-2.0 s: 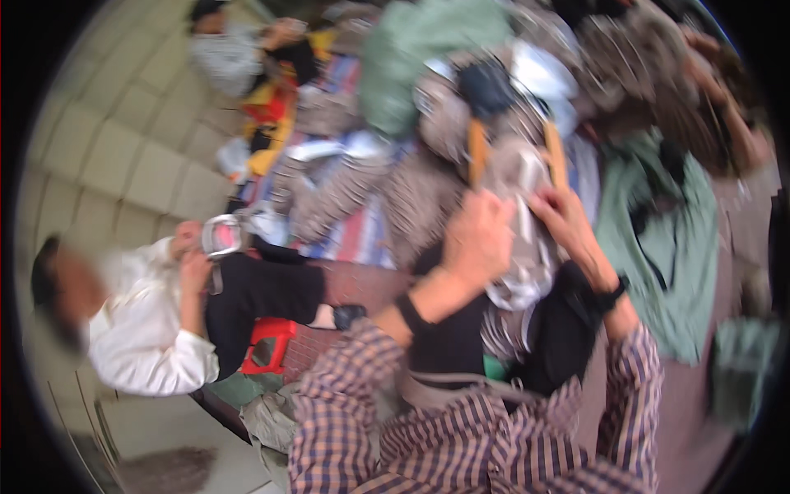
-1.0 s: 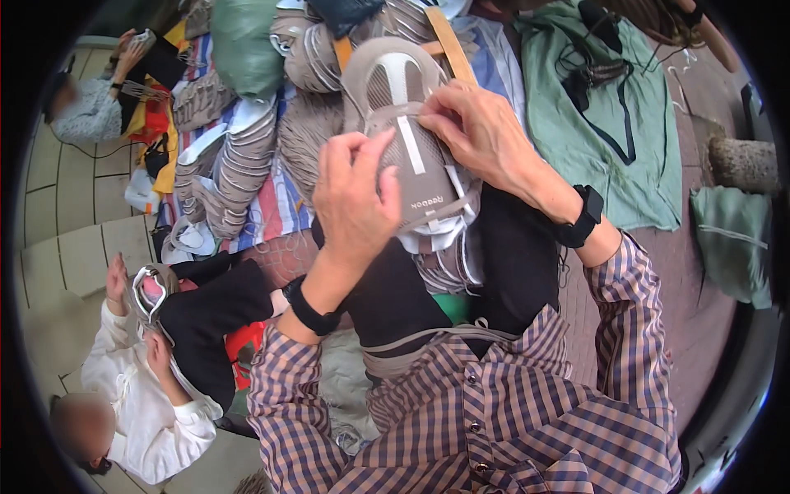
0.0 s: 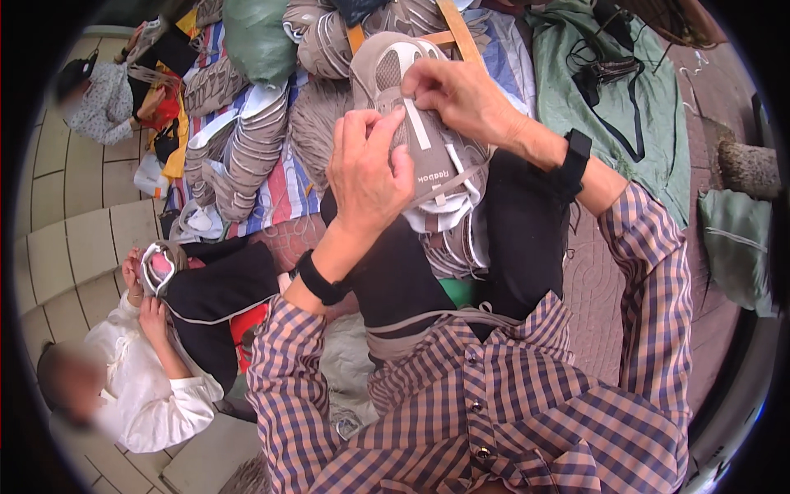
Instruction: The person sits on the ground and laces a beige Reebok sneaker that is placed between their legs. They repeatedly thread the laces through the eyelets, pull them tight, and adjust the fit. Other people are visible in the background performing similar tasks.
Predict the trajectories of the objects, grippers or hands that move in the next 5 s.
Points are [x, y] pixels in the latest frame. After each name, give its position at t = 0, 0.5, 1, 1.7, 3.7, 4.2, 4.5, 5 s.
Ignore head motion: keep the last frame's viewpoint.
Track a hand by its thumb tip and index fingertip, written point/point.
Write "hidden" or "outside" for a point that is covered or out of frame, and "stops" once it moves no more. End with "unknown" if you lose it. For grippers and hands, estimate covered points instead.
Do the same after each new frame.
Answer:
beige Reebok sneaker upper: [411, 117] [412, 120] [417, 122] [412, 123] [413, 158] [413, 158] [415, 134] [424, 127]
beige flat shoelace: [397, 96] [400, 99] [407, 102] [402, 104] [392, 158] [374, 181] [360, 223] [357, 248]
left hand: [398, 152]/[400, 114] [395, 152]/[398, 114] [398, 160]/[400, 120] [397, 162]/[398, 119] [245, 237]/[244, 230] [229, 313]/[232, 277] [209, 247]/[230, 198] [63, 310]/[67, 293]
right hand: [423, 97]/[416, 87] [422, 100]/[423, 88] [435, 112]/[438, 104] [431, 106]/[428, 98] [553, 169]/[538, 153] [462, 186]/[461, 178] [418, 247]/[419, 220] [496, 255]/[493, 243]

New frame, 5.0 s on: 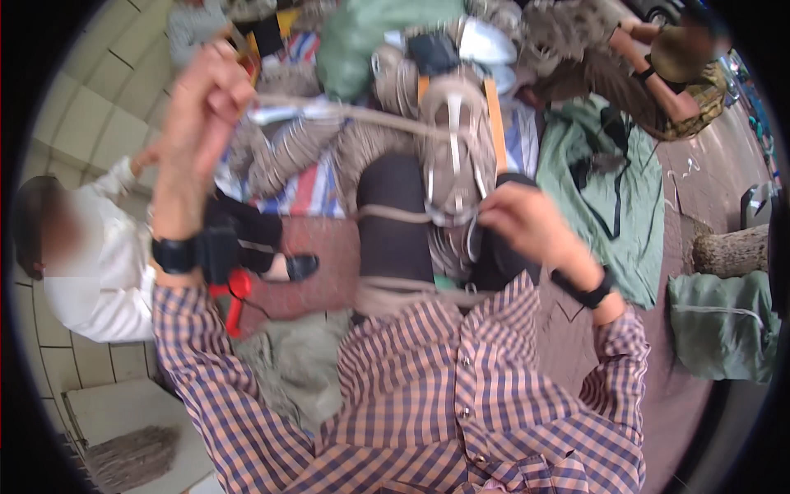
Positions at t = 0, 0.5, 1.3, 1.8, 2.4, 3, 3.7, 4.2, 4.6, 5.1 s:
beige Reebok sneaker upper: [456, 146] [456, 146] [456, 146] [456, 146] [447, 151] [456, 150] [448, 154] [449, 155] [457, 160] [456, 164]
beige flat shoelace: [432, 131] [429, 142] [498, 146] [534, 163] [456, 139] [435, 163] [454, 144] [453, 144] [453, 141] [447, 141]
left hand: [217, 60]/[226, 58] [266, 99]/[277, 106] [203, 239]/[204, 244] [68, 257]/[67, 251] [463, 186]/[466, 192] [486, 181]/[480, 185] [464, 194]/[464, 188] [480, 190]/[482, 193] [429, 164]/[430, 167] [431, 147]/[432, 143]
right hand: [489, 215]/[488, 207] [449, 263]/[446, 254] [733, 238]/[733, 238] [724, 260]/[720, 255] [502, 149]/[495, 151] [500, 171]/[496, 163] [488, 147]/[484, 155] [474, 150]/[483, 160] [481, 143]/[485, 132] [453, 153]/[460, 147]

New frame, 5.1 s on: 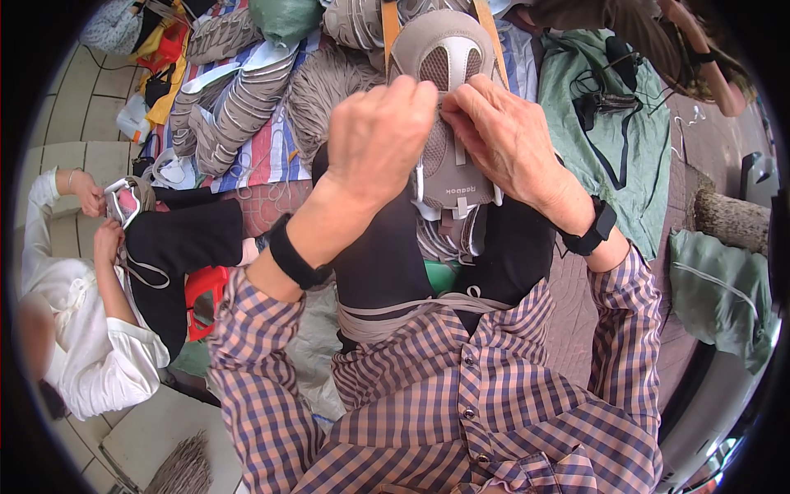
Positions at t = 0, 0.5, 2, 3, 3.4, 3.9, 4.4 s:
beige Reebok sneaker upper: [449, 117] [443, 108] [437, 95] [433, 82] [436, 82] [448, 90] [447, 88]
beige flat shoelace: [442, 101] [443, 97] [438, 85] [439, 76] [444, 77] [441, 81] [449, 84]
left hand: [417, 110]/[419, 105] [421, 186]/[401, 116] [397, 110]/[393, 58] [437, 127]/[453, 106] [455, 124]/[452, 112] [455, 118]/[456, 114] [473, 107]/[462, 104]
right hand: [452, 118]/[463, 111] [496, 183]/[491, 119] [466, 182]/[476, 179] [479, 111]/[480, 80] [483, 102]/[478, 87] [486, 105]/[476, 77] [495, 121]/[483, 97]

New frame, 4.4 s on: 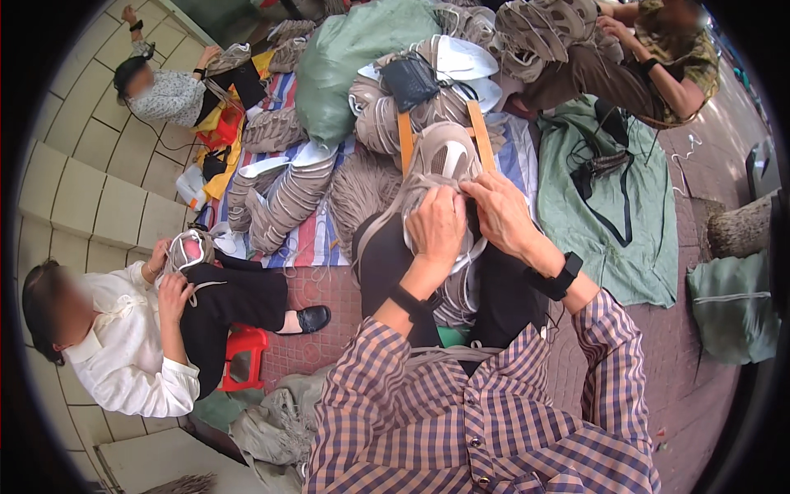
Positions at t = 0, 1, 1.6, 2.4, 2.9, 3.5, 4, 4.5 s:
beige Reebok sneaker upper: [444, 185] [441, 194] [444, 191] [444, 191] [439, 185] [451, 191] [443, 198] [434, 206]
beige flat shoelace: [439, 183] [430, 178] [441, 186] [441, 285] [417, 170] [418, 221] [420, 192] [410, 194]
left hand: [459, 198]/[452, 197] [417, 176]/[425, 165] [444, 284]/[442, 287] unknown
right hand: [476, 206]/[463, 189] [438, 178]/[436, 181] [452, 285]/[452, 279] [489, 157]/[486, 152] [455, 165]/[453, 162] [437, 154]/[425, 144] [433, 159]/[428, 149] [425, 155]/[423, 147]

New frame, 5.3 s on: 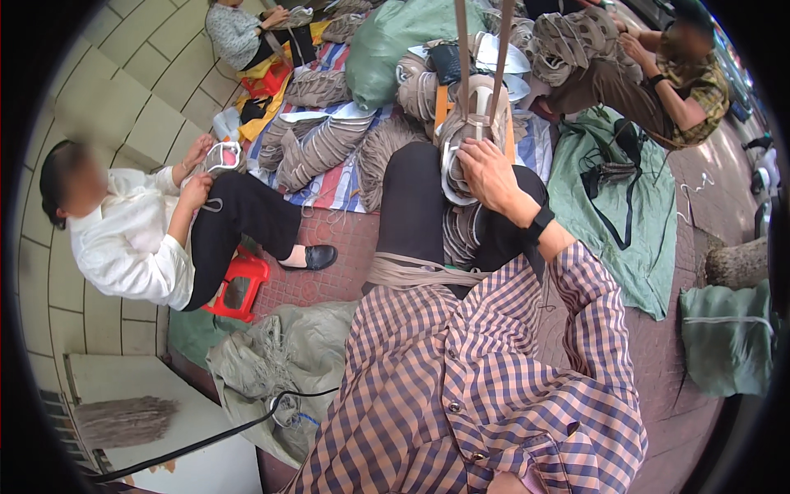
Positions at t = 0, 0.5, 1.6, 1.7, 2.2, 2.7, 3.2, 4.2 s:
beige flat shoelace: [476, 119] [474, 131] [473, 137] [473, 136] [464, 143] [476, 142] [472, 138] [474, 132]
right hand: [467, 162]/[462, 145] [586, 200]/[578, 208] [516, 169]/[516, 173] [517, 172]/[515, 177] [634, 261]/[634, 252] [685, 352]/[689, 345] [546, 178]/[543, 176] [492, 168]/[505, 138]

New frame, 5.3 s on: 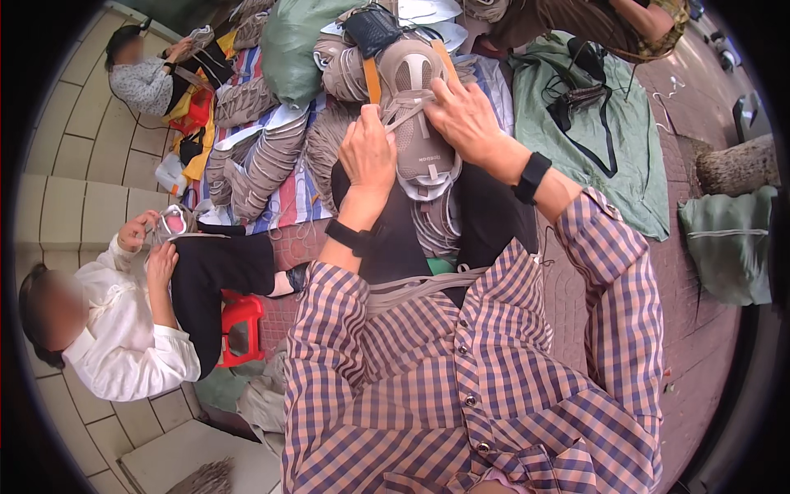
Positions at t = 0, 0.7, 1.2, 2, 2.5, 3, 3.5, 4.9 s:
beige flat shoelace: [407, 107] [399, 113] [405, 117] [413, 117] [422, 118] [420, 121] [415, 116] [403, 120]
left hand: [389, 134]/[377, 110] [377, 140]/[375, 122] [413, 189]/[429, 175] [368, 149]/[364, 136] [390, 116]/[380, 101] [414, 150]/[406, 143] [292, 272]/[298, 267] [242, 243]/[250, 245]
right hand: [440, 118]/[438, 111] [396, 136]/[393, 136] [446, 272]/[426, 263] [659, 265]/[647, 284] [714, 305]/[709, 316] [528, 168]/[526, 172] [484, 99]/[486, 100] [647, 173]/[643, 157]

